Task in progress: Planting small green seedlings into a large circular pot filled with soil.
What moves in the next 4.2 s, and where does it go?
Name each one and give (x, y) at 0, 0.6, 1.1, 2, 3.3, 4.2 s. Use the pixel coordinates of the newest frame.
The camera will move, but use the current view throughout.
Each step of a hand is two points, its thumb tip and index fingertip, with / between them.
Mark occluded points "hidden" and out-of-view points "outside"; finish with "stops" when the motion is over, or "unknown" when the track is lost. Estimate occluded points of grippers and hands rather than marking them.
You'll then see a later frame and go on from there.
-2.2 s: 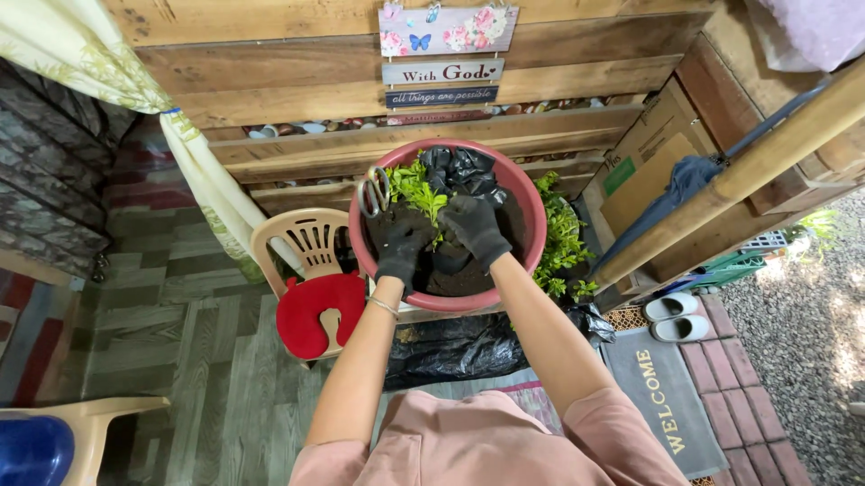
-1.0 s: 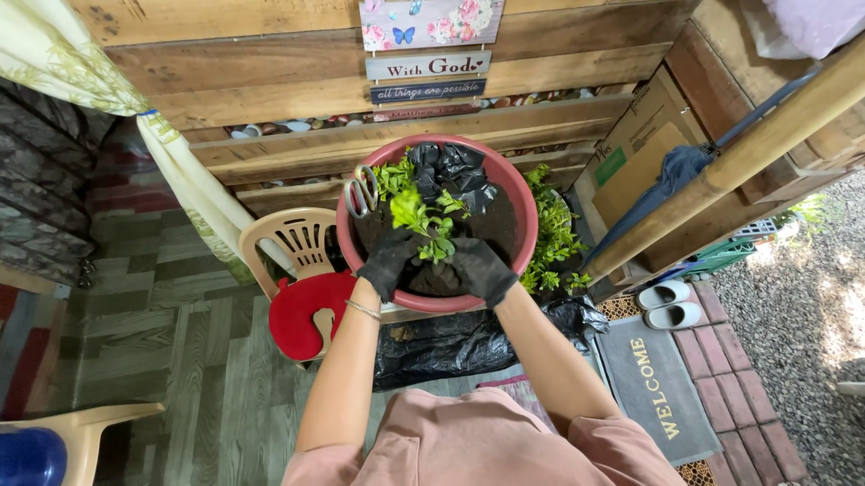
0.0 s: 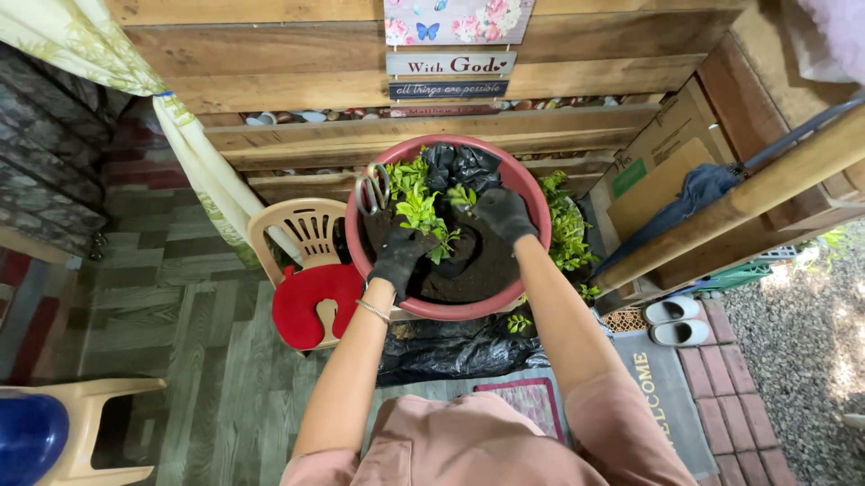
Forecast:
bunch of green seedlings: (423, 219) (456, 217) (458, 209) (454, 216) (464, 231) (471, 243)
small black plastic seedling bag: (456, 251) (456, 251) (456, 251) (456, 251) (456, 251) (463, 269)
left hand: (436, 239)/(434, 232) (458, 247)/(460, 235) (469, 235)/(460, 223) (438, 226)/(436, 220) (438, 219)/(440, 218) (450, 234)/(454, 220)
right hand: (476, 216)/(482, 212) (481, 240)/(479, 233) (477, 248)/(475, 238) (495, 237)/(490, 222) (470, 253)/(469, 233) (459, 262)/(457, 240)

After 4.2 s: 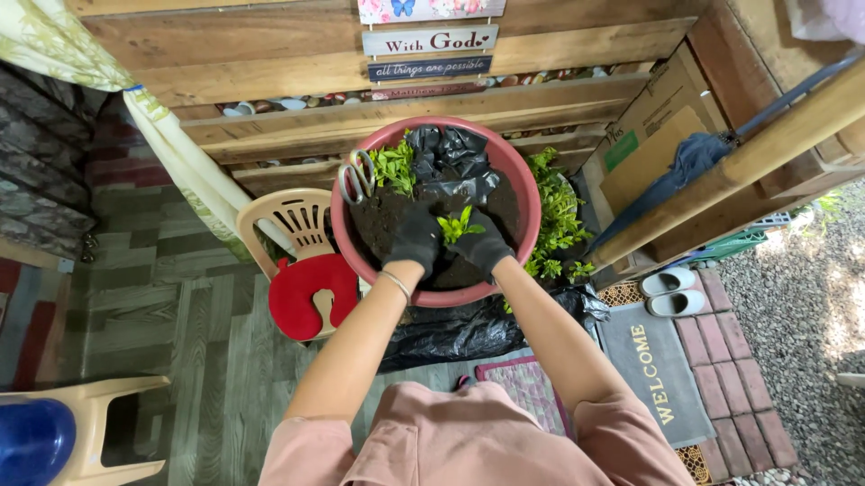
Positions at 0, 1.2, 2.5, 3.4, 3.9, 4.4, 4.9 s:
bunch of green seedlings: (458, 225) (447, 212) (449, 208) (446, 244) (439, 212) stops
small black plastic seedling bag: (450, 251) (451, 236) (446, 240) (438, 227) (443, 235) stops
left hand: (437, 217)/(440, 204) (422, 226)/(424, 211) (456, 231)/(444, 215) (443, 230)/(431, 201) (425, 227)/(419, 210) (431, 231)/(421, 217) (421, 224)/(415, 208)
right hand: (447, 246)/(444, 223) (471, 219)/(469, 209) (452, 276)/(440, 268) (441, 200)/(427, 194) (457, 237)/(449, 213) (439, 232)/(447, 214) (461, 223)/(459, 213)

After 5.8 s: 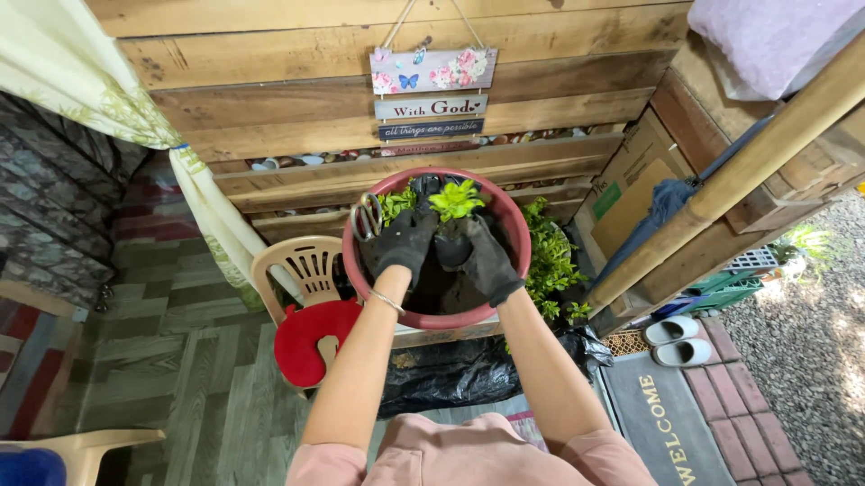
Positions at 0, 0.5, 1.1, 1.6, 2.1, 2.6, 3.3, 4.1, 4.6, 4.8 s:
bunch of green seedlings: (456, 201) (456, 204) (454, 212) (446, 224) (447, 227) (445, 224) (449, 235) (436, 256) (443, 264) (443, 259)
small black plastic seedling bag: (453, 246) (455, 247) (454, 254) (450, 264) (446, 267) (444, 261) (444, 270) (438, 282) stops
left hand: (435, 217)/(419, 218) (431, 216)/(431, 206) (420, 192)/(451, 197) (430, 229)/(443, 236) (429, 239)/(432, 233) (416, 236)/(438, 243) (423, 249)/(436, 244) (423, 260)/(430, 258) (431, 262)/(438, 251) (420, 244)/(440, 251)
right hand: (467, 223)/(454, 208) (466, 225)/(461, 210) (469, 220)/(456, 214) (453, 241)/(442, 235) (442, 256)/(443, 233) (464, 235)/(442, 227) (458, 249)/(448, 231) (454, 253)/(440, 248) stops

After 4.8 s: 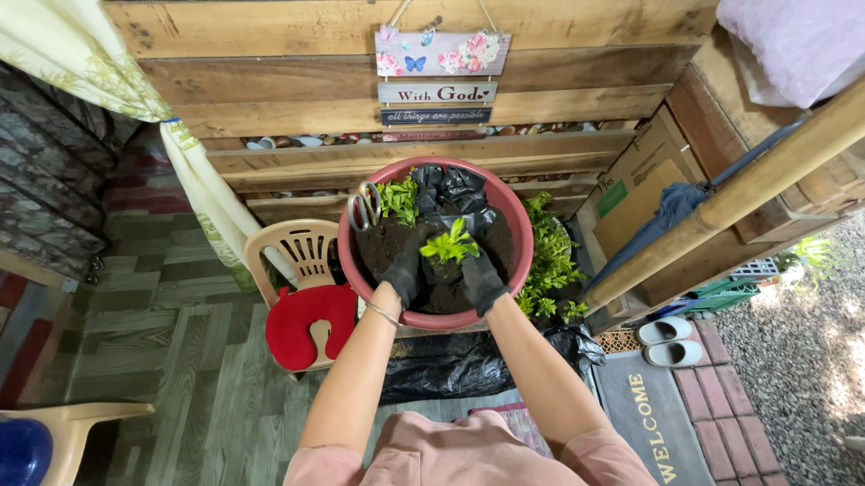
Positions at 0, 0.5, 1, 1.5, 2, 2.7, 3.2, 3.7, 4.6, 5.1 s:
bunch of green seedlings: (450, 244) (443, 227) (434, 218) (442, 211) (435, 215) (430, 205) (447, 209) (444, 210) (450, 247) (443, 256)
small black plastic seedling bag: (443, 269) (437, 261) (434, 251) (438, 244) (439, 244) (432, 238) (433, 244) (440, 245) (437, 265) (432, 268)
left hand: (427, 229)/(447, 236) (414, 234)/(437, 241) (404, 230)/(429, 230) (404, 228)/(427, 228) (408, 230)/(436, 233) (400, 226)/(428, 225) (404, 229)/(422, 230) (409, 234)/(426, 233) (412, 228)/(435, 230) (412, 231)/(436, 233)
right hand: (462, 243)/(450, 234) (466, 238)/(451, 236) (447, 292)/(455, 267) (468, 276)/(463, 270) (459, 215)/(449, 214) (452, 307)/(443, 294) (437, 246)/(437, 246) (455, 229)/(455, 228) (477, 235)/(461, 223) (432, 244)/(424, 241)

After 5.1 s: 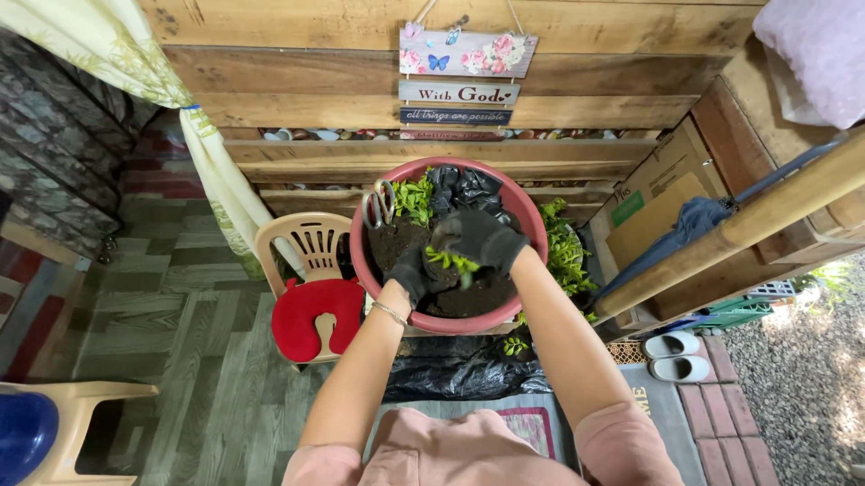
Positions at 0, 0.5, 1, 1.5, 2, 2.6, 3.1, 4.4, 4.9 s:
bunch of green seedlings: (453, 261) (454, 251) (455, 215) (444, 225) (456, 227) (455, 224) (459, 243) (446, 226) (460, 224)
small black plastic seedling bag: (441, 273) (445, 270) (449, 251) (452, 258) stops
left hand: (423, 234)/(446, 237) (423, 230)/(448, 236) (421, 229)/(454, 236) (446, 242)/(454, 236) (450, 248)/(452, 237) (428, 222)/(453, 222) (447, 233)/(458, 235) (431, 231)/(454, 240) (434, 231)/(457, 236)
right hand: (444, 249)/(436, 246) (455, 240)/(441, 227) (448, 267)/(460, 221) (456, 273)/(465, 222) (466, 249)/(470, 225) (486, 233)/(468, 220) (474, 262)/(462, 236) (470, 244)/(455, 229) (467, 239)/(461, 223)

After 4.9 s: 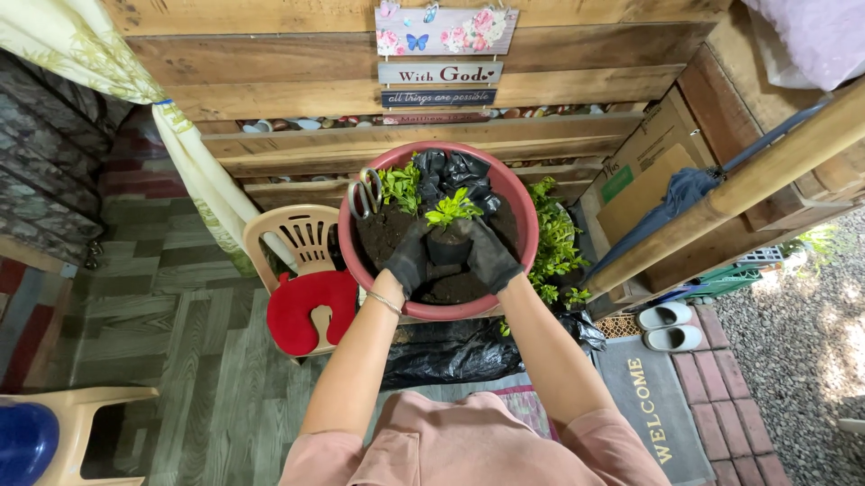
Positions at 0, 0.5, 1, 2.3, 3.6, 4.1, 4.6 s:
bunch of green seedlings: (453, 209) (452, 208) (446, 205) (460, 240) (446, 209) (444, 206) (451, 204)
left hand: (426, 218)/(450, 222) (434, 222)/(449, 223) (442, 232)/(445, 220) (436, 222)/(443, 216) (432, 224)/(444, 219) (429, 221)/(441, 219) (437, 220)/(443, 210)

